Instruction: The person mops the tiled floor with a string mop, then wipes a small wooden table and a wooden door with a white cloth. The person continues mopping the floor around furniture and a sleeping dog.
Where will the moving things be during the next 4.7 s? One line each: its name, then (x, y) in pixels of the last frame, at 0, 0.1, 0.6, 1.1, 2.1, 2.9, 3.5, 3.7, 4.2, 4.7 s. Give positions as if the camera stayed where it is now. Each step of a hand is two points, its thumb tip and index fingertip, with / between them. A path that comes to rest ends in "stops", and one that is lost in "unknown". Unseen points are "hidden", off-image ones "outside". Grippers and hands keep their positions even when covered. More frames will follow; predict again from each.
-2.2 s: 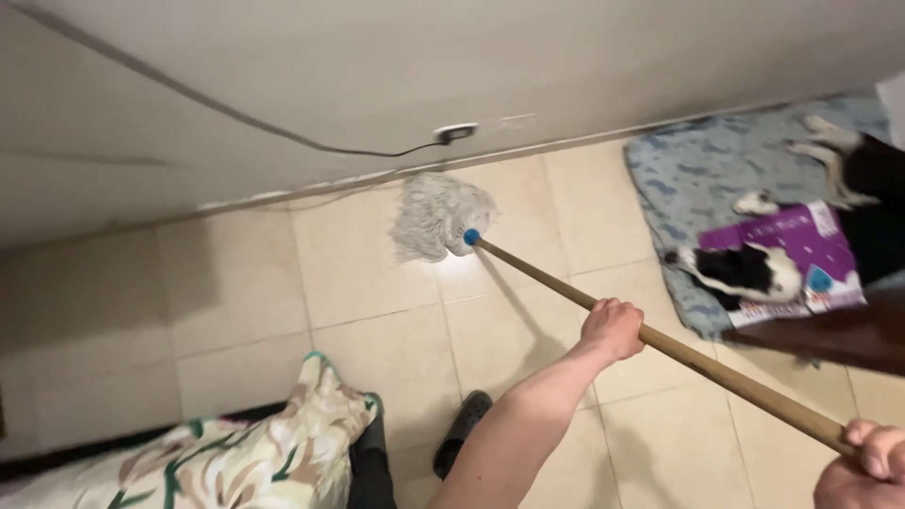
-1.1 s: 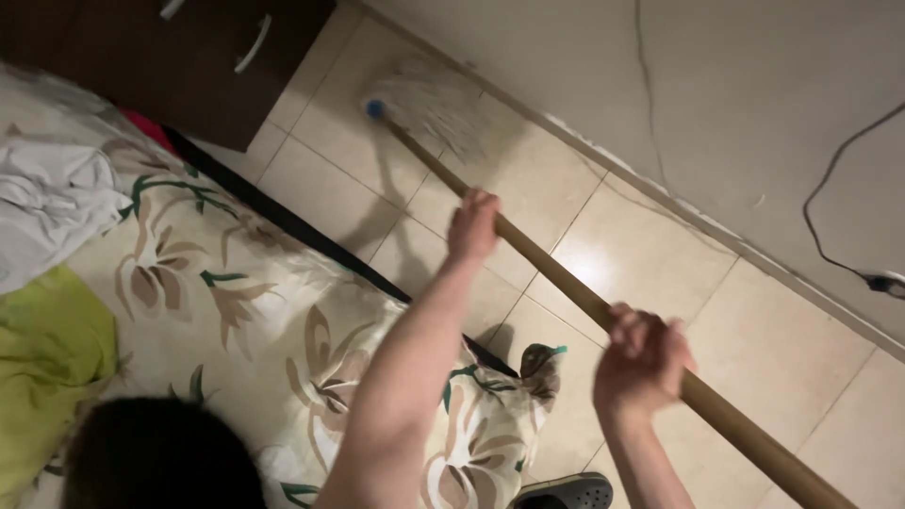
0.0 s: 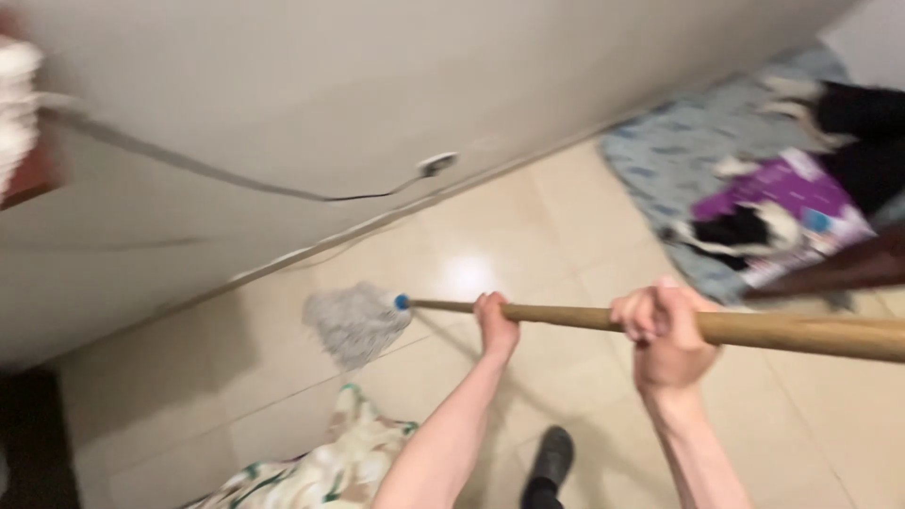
string mop with wooden handle: (520, 312) (603, 316) (805, 366) (659, 414) outside outside outside outside outside outside
left hand: (511, 308)/(506, 312) (575, 313)/(576, 310) (814, 397)/(819, 399) (628, 400)/(627, 391) outside outside outside outside outside outside
right hand: (659, 288)/(649, 328) (802, 318)/(780, 369) outside (883, 445)/(841, 490) outside outside outside outside outside unknown

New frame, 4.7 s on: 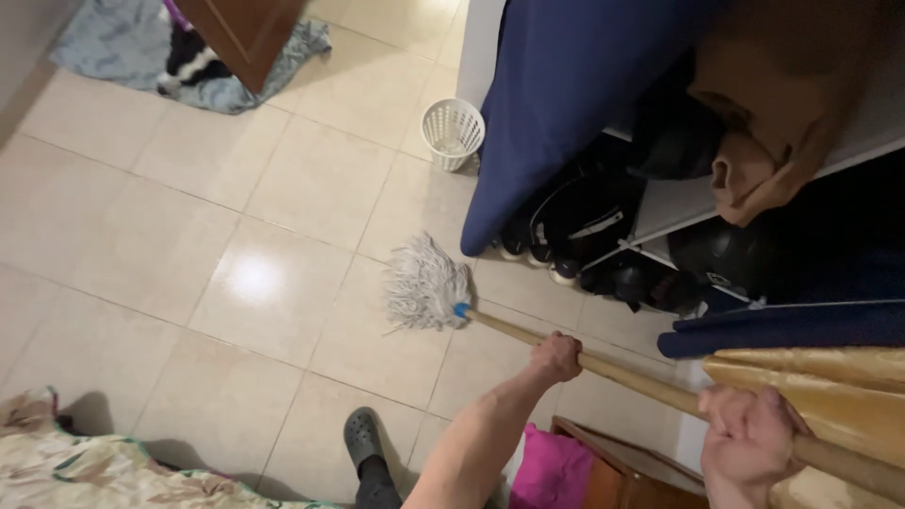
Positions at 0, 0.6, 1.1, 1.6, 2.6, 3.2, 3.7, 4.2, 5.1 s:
string mop with wooden handle: (588, 362) (424, 311) (275, 202) (210, 188) outside outside outside outside outside
left hand: (576, 362)/(579, 355) (422, 307)/(429, 305) (294, 235)/(292, 223) (249, 236)/(237, 237) outside outside outside outside outside
right hand: (756, 404)/(751, 440) (527, 335)/(512, 370) (306, 159)/(307, 200) (147, 73)/(168, 97) outside outside outside outside outside

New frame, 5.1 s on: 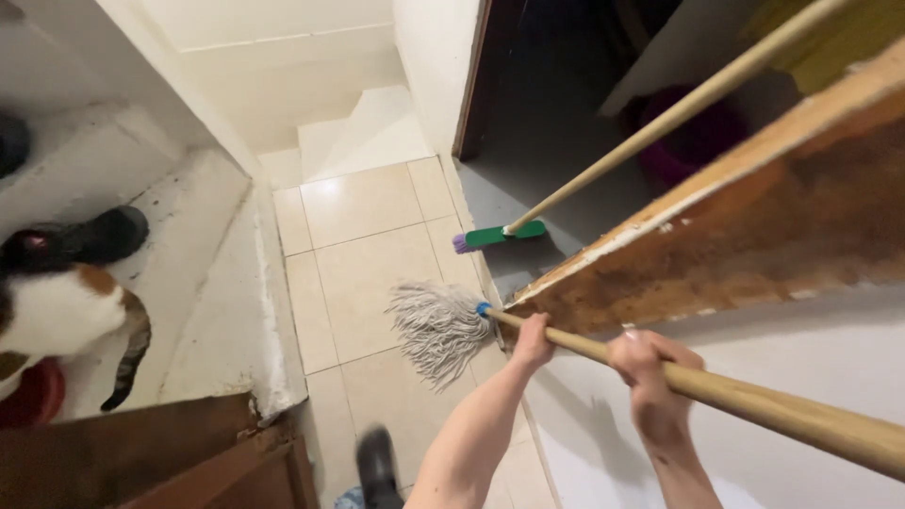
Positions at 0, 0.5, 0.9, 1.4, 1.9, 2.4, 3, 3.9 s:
string mop with wooden handle: (560, 338) (447, 278) (353, 232) (455, 135) (480, 102) (330, 81) (402, 56) (439, 65)
left hand: (553, 337)/(549, 332) (451, 296)/(455, 290) (362, 261)/(369, 257) (459, 191)/(458, 184) (499, 153)/(497, 152) (346, 138)/(352, 137) (410, 128)/(401, 127) (433, 95)/(423, 93)
right hand: (626, 344)/(629, 370) (518, 260)/(514, 285) (374, 159)/(384, 192) (491, 7)/(499, 37) outside/(537, 18) outside outside (452, 1)/(473, 21)

